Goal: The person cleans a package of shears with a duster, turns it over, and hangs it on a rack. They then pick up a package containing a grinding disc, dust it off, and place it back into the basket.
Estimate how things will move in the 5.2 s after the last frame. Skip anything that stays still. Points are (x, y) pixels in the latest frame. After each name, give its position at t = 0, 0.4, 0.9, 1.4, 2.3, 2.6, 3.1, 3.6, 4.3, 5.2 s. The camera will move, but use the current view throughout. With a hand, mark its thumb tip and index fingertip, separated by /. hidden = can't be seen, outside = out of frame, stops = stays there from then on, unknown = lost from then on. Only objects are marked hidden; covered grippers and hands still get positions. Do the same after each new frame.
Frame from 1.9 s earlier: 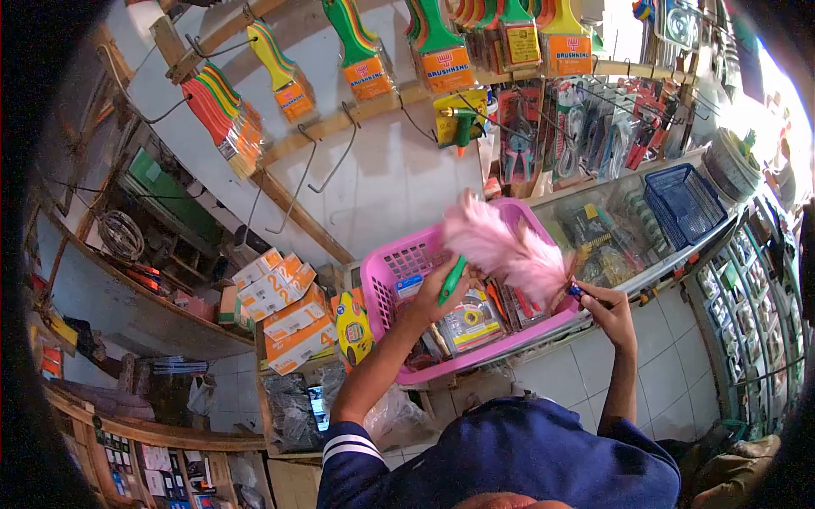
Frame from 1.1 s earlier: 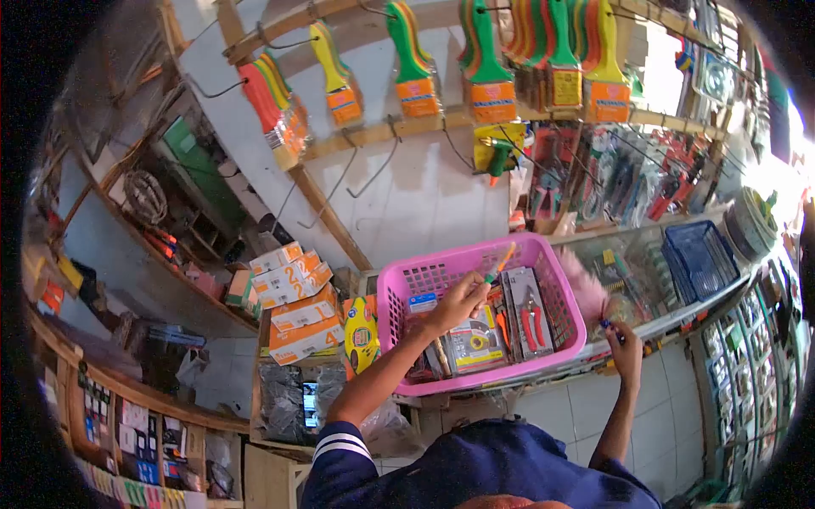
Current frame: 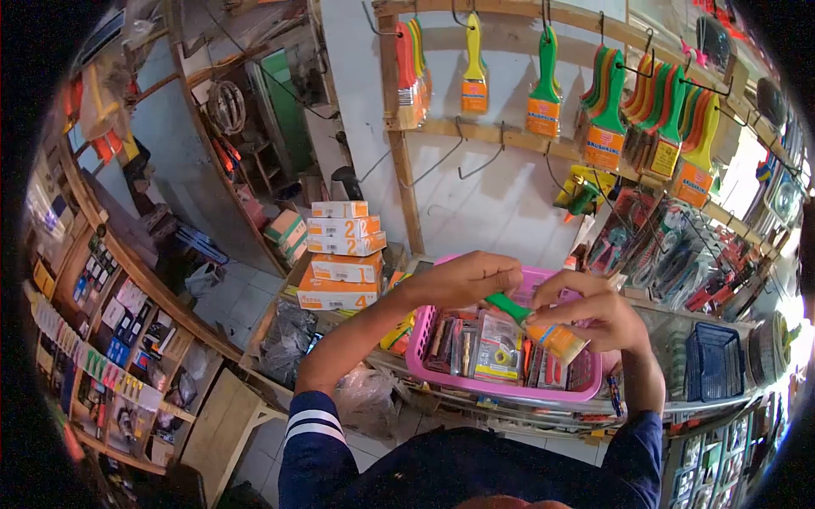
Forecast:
green-handled paintbrush: (537, 326) (512, 200) outside (337, 95) (404, 57) (408, 72) (407, 91) (423, 99) stops
packaged red-handled shears: (555, 366) (555, 366) (555, 366) (555, 366) (555, 366) (555, 366) (555, 366) (555, 366) (563, 339) (600, 337)
left hand: (520, 277)/(506, 297) (470, 187)/(479, 196) (360, 60)/(342, 42) (304, 65)/(318, 47) (414, 69)/(385, 48) (432, 93)/(408, 68) (420, 70)/(383, 49) (494, 391)/(509, 353) (553, 356)/(542, 336) (570, 343)/(589, 345)
right hand: (563, 335)/(536, 317) (494, 223)/(489, 195) outside (363, 87)/(336, 72) (408, 169)/(381, 147) (431, 341)/(418, 316) (525, 316)/(525, 300) (540, 331)/(551, 304) (561, 368)/(568, 357) (568, 384)/(592, 349)

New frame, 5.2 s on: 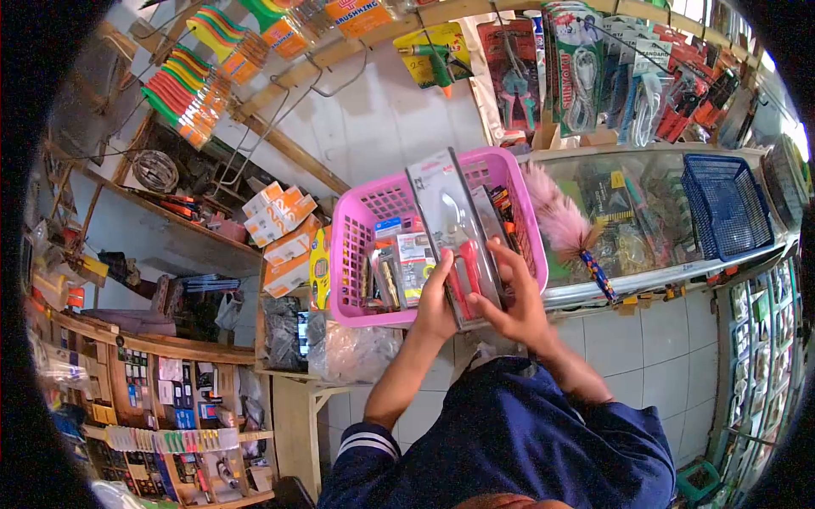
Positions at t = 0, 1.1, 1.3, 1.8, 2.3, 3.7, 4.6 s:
pink feather duster: (564, 224) (553, 201) (524, 208) (516, 214) (524, 195) (522, 217) (513, 238)
packaged red-handled shears: (455, 239) (337, 272) (323, 300) (343, 303) (379, 277) (439, 275) (440, 266)
left hand: (447, 250)/(486, 241) (406, 246)/(463, 246) (410, 248)/(460, 249) (411, 250)/(455, 247) (417, 250)/(468, 254) (418, 252)/(478, 261) (407, 248)/(465, 250)
right hand: (473, 298)/(493, 245) (614, 279)/(608, 260) (600, 275)/(601, 254) (597, 275)/(596, 251) (598, 270)/(597, 248) (622, 270)/(619, 242) (608, 281)/(603, 261)

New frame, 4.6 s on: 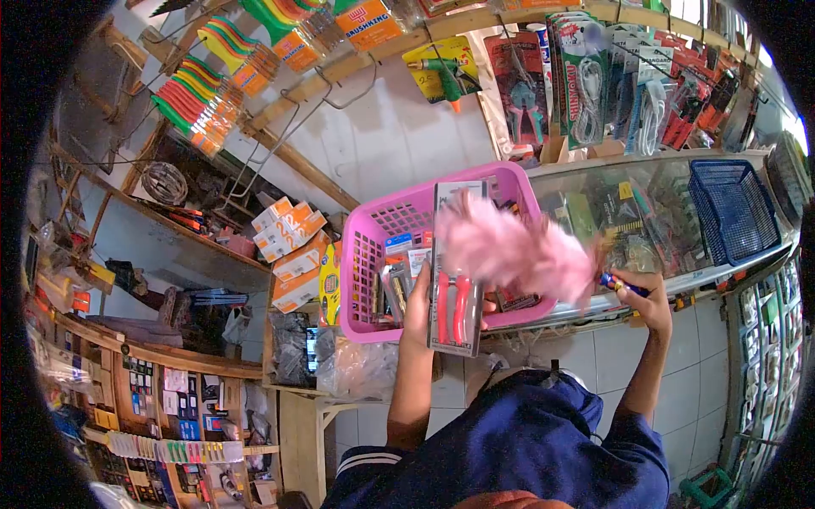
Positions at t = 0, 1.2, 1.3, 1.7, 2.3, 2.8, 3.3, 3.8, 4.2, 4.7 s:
pink feather duster: (525, 252) (505, 325) (490, 294) (459, 295) (526, 278) (552, 269) (559, 282) (565, 267) (562, 281) (557, 282)
packaged red-handled shears: (456, 277) (438, 247) (420, 233) (358, 220) (454, 168) (504, 192) (505, 204) (503, 206) (499, 201) (511, 201)
left hand: (419, 263)/(477, 264) (418, 257)/(466, 249) (406, 263)/(444, 241) (337, 245)/(386, 200) (427, 180)/(490, 168) (476, 201)/(522, 209) (478, 205)/(521, 219) (479, 202)/(519, 207) (481, 205)/(524, 215) (486, 207)/(518, 216)
right hand: (621, 291)/(615, 271) (611, 333)/(603, 313) (589, 334)/(581, 315) (547, 358)/(542, 339) (574, 365)/(568, 351) (609, 348)/(602, 330) (639, 348)/(638, 329) (651, 324)/(650, 300) (646, 334)/(646, 311) (650, 323)/(648, 299)

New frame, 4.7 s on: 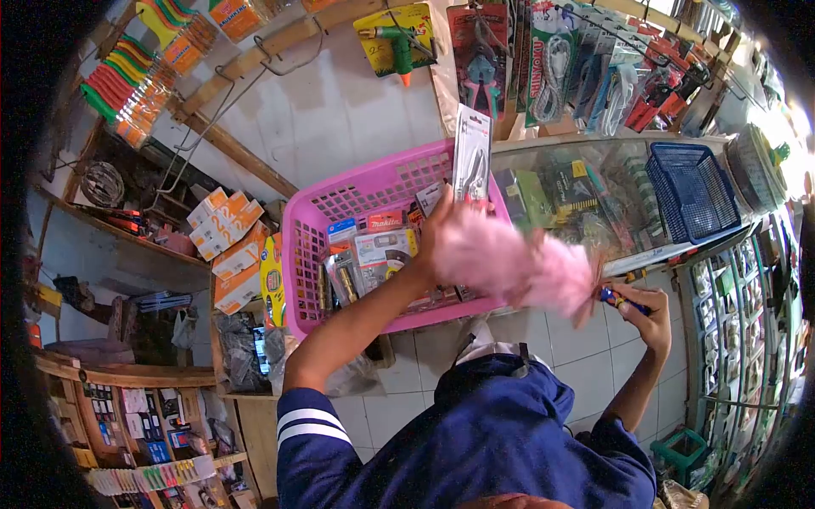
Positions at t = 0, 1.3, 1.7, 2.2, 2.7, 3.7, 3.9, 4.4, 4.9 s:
pink feather duster: (522, 266) (491, 276) (508, 284) (518, 272) (552, 254) (542, 301) (544, 292) (536, 314) (535, 297)
packaged red-handled shears: (471, 181) (456, 190) (450, 199) (467, 191) (473, 206) stops
left hand: (444, 188)/(480, 197) (436, 183)/(486, 195) (424, 184)/(485, 195) (437, 181)/(485, 195) (448, 186)/(495, 199) (449, 187)/(501, 201) (449, 187)/(499, 201) stops
right hand: (623, 304)/(619, 280) (589, 318)/(584, 297) (597, 325)/(592, 306) (599, 320)/(595, 301) (626, 318)/(621, 302) (628, 335)/(623, 318) (628, 342)/(625, 322) (624, 348)/(620, 326) (617, 335)/(612, 317)

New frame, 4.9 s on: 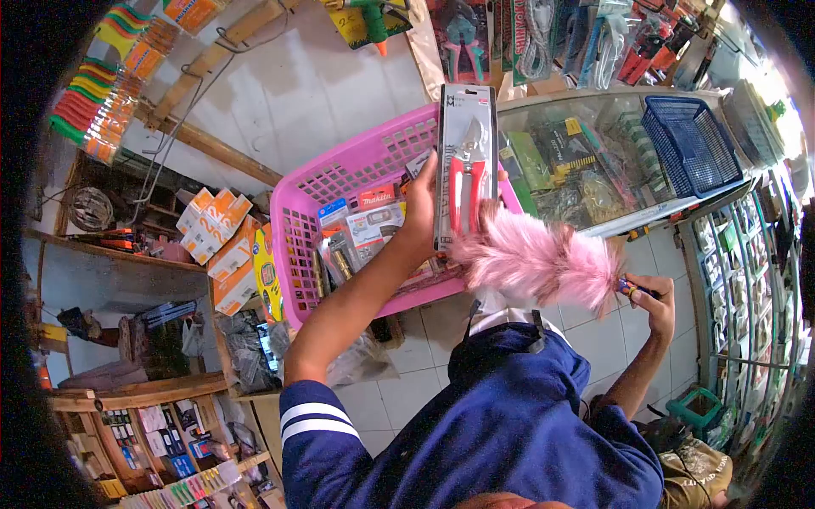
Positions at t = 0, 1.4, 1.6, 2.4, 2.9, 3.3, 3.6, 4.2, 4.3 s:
pink feather duster: (542, 261) (562, 157) (572, 150) (556, 185) (559, 174) (556, 178) (562, 174) (561, 190) (566, 187)
packaged red-handled shears: (466, 171) (487, 196) (488, 190) (485, 195) (487, 195) (484, 196) (495, 208) (473, 254) (475, 252)
left hand: (434, 151)/(488, 159) (460, 160)/(509, 174) (459, 157)/(508, 173) (455, 155)/(504, 174) (460, 157)/(509, 178) (458, 155)/(507, 175) (470, 166)/(513, 187) (487, 191)/(523, 217) (491, 194)/(526, 223)
right hand: (632, 296)/(625, 276) (642, 246)/(643, 224) (643, 246)/(645, 223) (646, 249)/(652, 223) (645, 252)/(651, 226) (644, 252)/(649, 225) (654, 244)/(655, 220) (683, 198)/(670, 173) (685, 196)/(672, 174)

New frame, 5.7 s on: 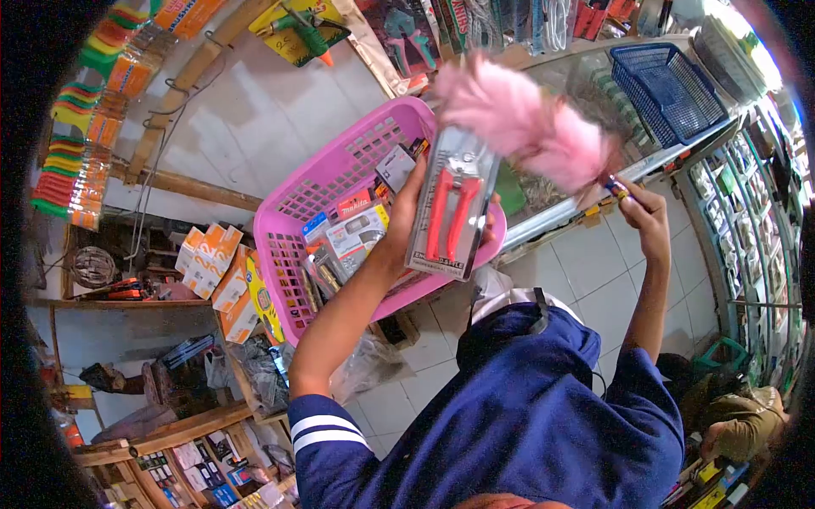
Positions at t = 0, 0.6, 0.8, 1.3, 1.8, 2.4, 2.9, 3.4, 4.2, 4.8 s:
pink feather duster: (530, 127) (486, 121) (489, 117) (470, 137) (459, 185) (476, 232) (541, 131) (588, 105) (496, 197) (515, 124)
packaged red-handled shears: (456, 185) (439, 170) (439, 171) (437, 175) (421, 129) (419, 149) (405, 161) (415, 164) (443, 169) (441, 193)
left hand: (419, 157)/(485, 176) (404, 153)/(468, 165) (402, 154)/(467, 166) (393, 149)/(456, 151) (383, 155)/(429, 151) (384, 153)/(434, 153) (381, 151)/(422, 161) (370, 142)/(432, 140) (400, 155)/(445, 157) (393, 154)/(456, 153)
right hand: (625, 198)/(616, 179) (558, 230)/(562, 208) (558, 227)/(564, 205) (559, 234)/(563, 212) (566, 243)/(565, 219) (593, 258)/(587, 234) (622, 227)/(613, 205) (637, 220)/(631, 198) (604, 246)/(599, 224) (600, 223)/(597, 202)

